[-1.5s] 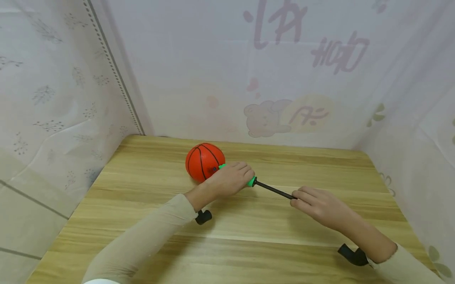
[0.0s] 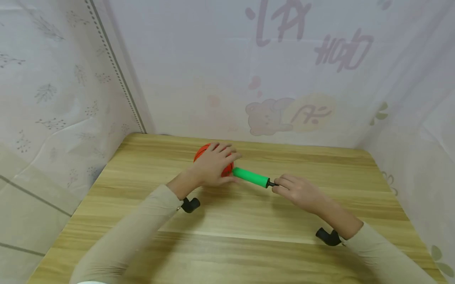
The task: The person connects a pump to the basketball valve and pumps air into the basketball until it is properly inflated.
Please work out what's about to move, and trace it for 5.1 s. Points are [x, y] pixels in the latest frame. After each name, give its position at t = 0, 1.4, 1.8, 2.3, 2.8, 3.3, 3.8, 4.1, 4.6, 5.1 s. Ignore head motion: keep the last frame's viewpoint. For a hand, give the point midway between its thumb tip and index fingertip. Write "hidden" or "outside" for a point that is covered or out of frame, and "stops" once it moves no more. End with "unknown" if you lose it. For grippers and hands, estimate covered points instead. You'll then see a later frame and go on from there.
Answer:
small orange basketball: [213, 162] [219, 169] stops
green hand pump: [252, 177] [258, 180] [259, 180] [258, 178] [258, 178] [260, 179] stops
right hand: [271, 191] [272, 189] [262, 181] [237, 174] [236, 177] [239, 179] [239, 180] stops

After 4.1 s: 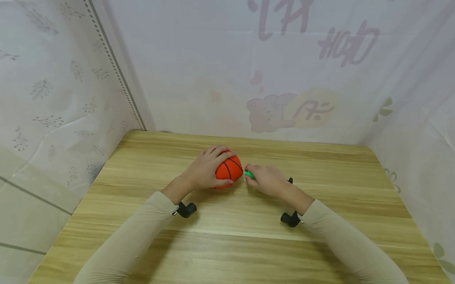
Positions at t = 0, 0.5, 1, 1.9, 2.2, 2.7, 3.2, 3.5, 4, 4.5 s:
green hand pump: [263, 177] [264, 178] [265, 179] [268, 179] [268, 180] [269, 181] [270, 182] [271, 182] [272, 182] [284, 178]
right hand: [242, 178] [243, 178] [244, 179] [246, 179] [246, 179] [248, 180] [249, 181] [250, 181] [251, 181] [262, 178]

